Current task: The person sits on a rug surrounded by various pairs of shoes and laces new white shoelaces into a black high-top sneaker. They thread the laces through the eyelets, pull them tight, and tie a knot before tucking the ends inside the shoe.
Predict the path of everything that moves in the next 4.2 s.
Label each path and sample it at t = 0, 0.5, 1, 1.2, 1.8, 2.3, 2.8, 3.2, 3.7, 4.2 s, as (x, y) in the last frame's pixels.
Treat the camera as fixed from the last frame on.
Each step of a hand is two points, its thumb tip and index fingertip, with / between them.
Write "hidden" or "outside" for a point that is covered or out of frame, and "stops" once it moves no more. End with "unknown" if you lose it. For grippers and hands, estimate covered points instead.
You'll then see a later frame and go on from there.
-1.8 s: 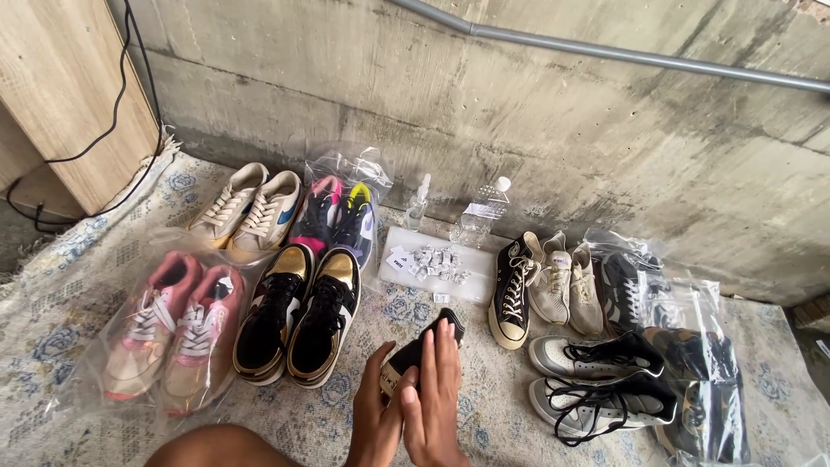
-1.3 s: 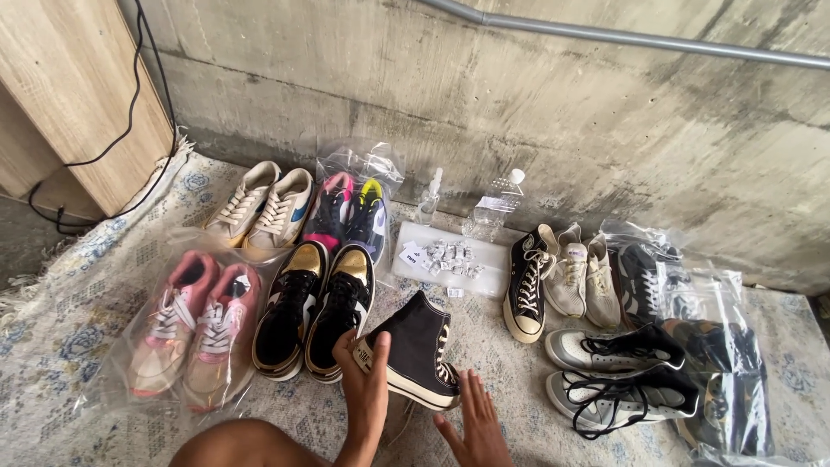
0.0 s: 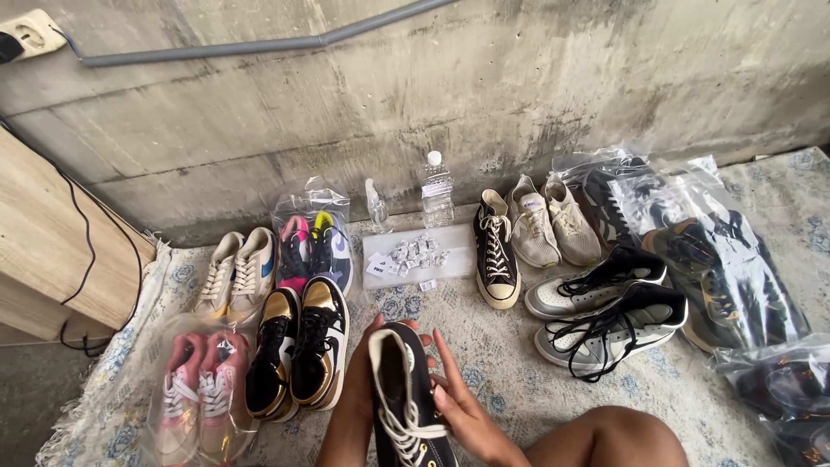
black high-top sneaker with white laces: (407, 405) (445, 395) (452, 400) (449, 403) (443, 414) (448, 414) (444, 418) (438, 421) (438, 418) (440, 413)
left hand: (377, 317)/(411, 326) (398, 325)/(388, 307) (449, 364)/(448, 356) (445, 381)/(439, 374) (433, 391)/(447, 390) (438, 409)/(436, 400) (433, 399)/(436, 400) (421, 405)/(427, 399) (413, 394)/(422, 392) (415, 391)/(415, 401)
right hand: (428, 384)/(438, 330) (475, 366)/(467, 346) (472, 361)/(474, 328) (470, 363)/(471, 328) (463, 364)/(446, 334) (465, 365)/(457, 335) (457, 368)/(452, 337) stops

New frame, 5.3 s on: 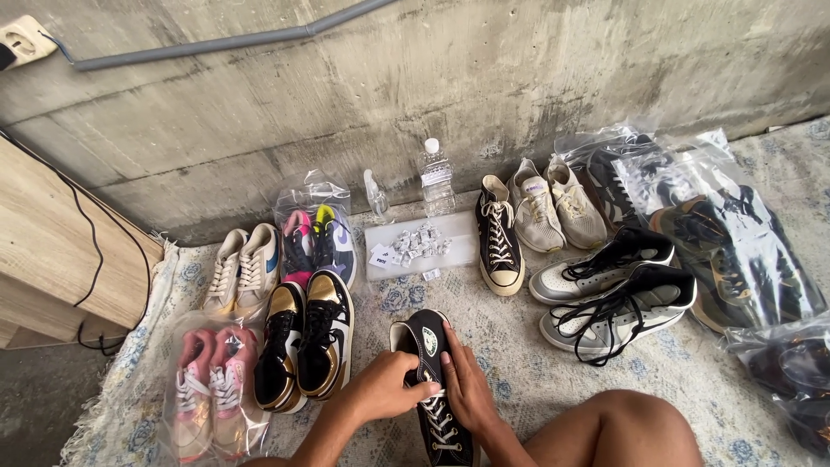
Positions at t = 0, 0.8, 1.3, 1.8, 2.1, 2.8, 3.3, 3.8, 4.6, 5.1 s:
black high-top sneaker with white laces: (437, 393) (437, 387) (424, 374) (426, 372) (413, 380) (434, 354) (435, 356) (443, 351) (434, 381) (438, 378)
left hand: (429, 389)/(417, 391) (422, 376)/(416, 388) (408, 361)/(392, 377) (399, 368)/(402, 371) (403, 351)/(380, 363) (401, 356)/(394, 360) (304, 378)/(318, 374) (284, 402)/(291, 415) (416, 372)/(418, 347) (354, 361)/(356, 381)
right hand: (445, 357)/(446, 325) (455, 361)/(456, 327) (449, 359)/(459, 318) (438, 398)/(452, 325) (454, 393)/(454, 338) (476, 363)/(484, 326) (484, 356)/(488, 327) (495, 354)/(499, 325) (493, 375)/(495, 330) (490, 373)/(491, 330)

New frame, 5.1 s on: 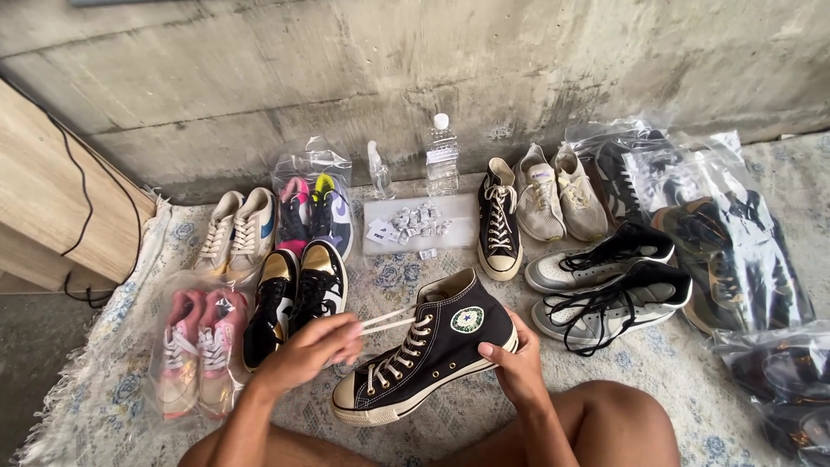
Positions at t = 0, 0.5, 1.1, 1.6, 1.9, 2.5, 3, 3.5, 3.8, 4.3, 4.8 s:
black high-top sneaker with white laces: (432, 350) (439, 338) (425, 357) (420, 370) (419, 363) (424, 333) (411, 330) (438, 332) (440, 323) (423, 333) (427, 338)
left hand: (351, 328)/(352, 347) (214, 389)/(221, 413) (245, 285)/(257, 291) (438, 308)/(418, 324) (426, 268)/(424, 275) (370, 394)/(331, 339) (340, 359)/(321, 327) (391, 373)/(355, 330) (365, 353)/(348, 316) (305, 343)/(320, 324) (357, 367)/(336, 328)
right hand: (484, 349)/(488, 308) (491, 341)/(497, 305) (475, 356)/(479, 311) (469, 365)/(471, 317) (469, 362)/(472, 313) (492, 331)/(489, 307) (475, 347)/(498, 296) (516, 330)/(523, 289) (528, 331)/(536, 291) (468, 365)/(479, 315) (515, 348)/(513, 304)

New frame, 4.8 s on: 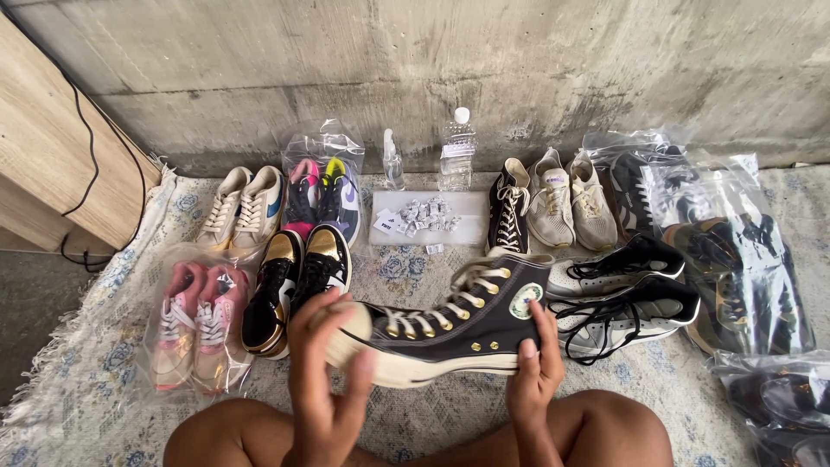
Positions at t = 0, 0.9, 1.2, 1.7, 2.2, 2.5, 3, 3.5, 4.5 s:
black high-top sneaker with white laces: (441, 330) (444, 333) (421, 340) (394, 352) (405, 356) (415, 358) (426, 365) (428, 368) (458, 345)
left hand: (372, 352)/(354, 311) (362, 324)/(364, 313) (339, 317)/(344, 316) (343, 262)/(344, 268) (400, 246)/(399, 246) (420, 260)/(418, 253) (415, 280)/(424, 263) (399, 310)/(398, 275) (448, 408)/(436, 372)
right hand: (525, 349)/(527, 305) (545, 323)/(528, 327) (498, 340)/(485, 299) (450, 355)/(433, 342) (438, 362)/(439, 321) (443, 349)/(445, 311) (446, 346)/(455, 306) (450, 340)/(454, 304) (484, 325)/(493, 292)

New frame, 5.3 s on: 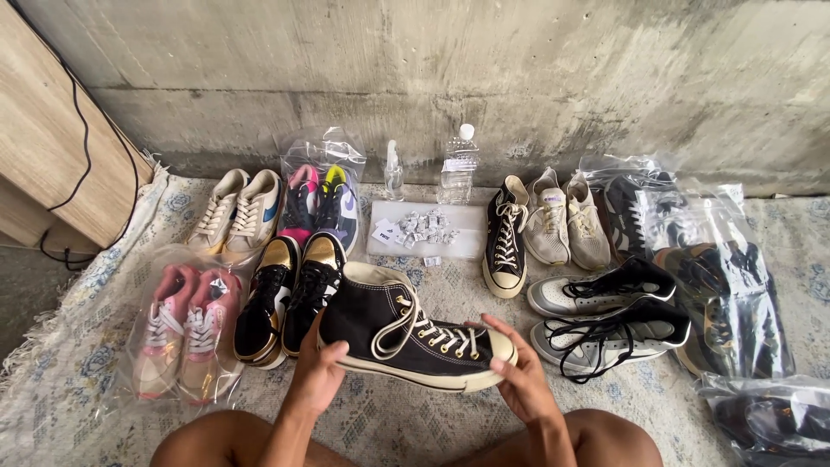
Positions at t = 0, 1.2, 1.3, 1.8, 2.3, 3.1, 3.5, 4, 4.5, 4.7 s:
black high-top sneaker with white laces: (409, 335) (431, 347) (429, 352) (423, 366) (422, 365) (413, 369) (413, 369) (413, 361) stops
left hand: (348, 350)/(355, 306) (417, 365)/(419, 357) (422, 376)/(423, 365) (407, 376)/(409, 372) (424, 374)/(423, 369) (374, 330)/(384, 326) (391, 344)/(374, 374) (422, 372)/(415, 370) (419, 370)/(416, 366) (419, 363)/(418, 360)
right hand: (491, 364)/(486, 315) (476, 343)/(449, 332) (450, 350)/(429, 332) (448, 355)/(446, 354) (444, 378)/(439, 368) (440, 348)/(433, 359) (446, 348)/(446, 358) (423, 394)/(420, 361) (432, 373)/(435, 375) (432, 369)/(431, 365)

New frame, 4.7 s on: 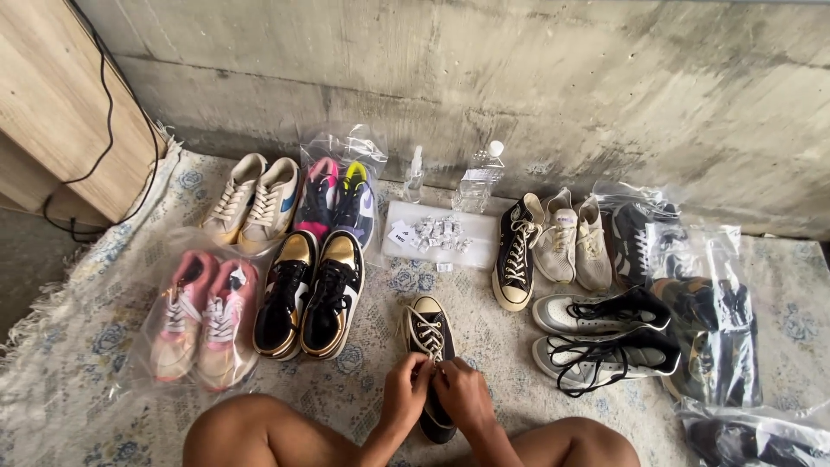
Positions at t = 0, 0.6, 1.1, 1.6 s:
left hand: (431, 368)/(429, 364) (443, 340)/(444, 340) (450, 317)/(448, 323) (448, 301)/(447, 304)
right hand: (440, 372)/(439, 369) (447, 337)/(441, 342) (459, 312)/(456, 323) (457, 303)/(456, 310)

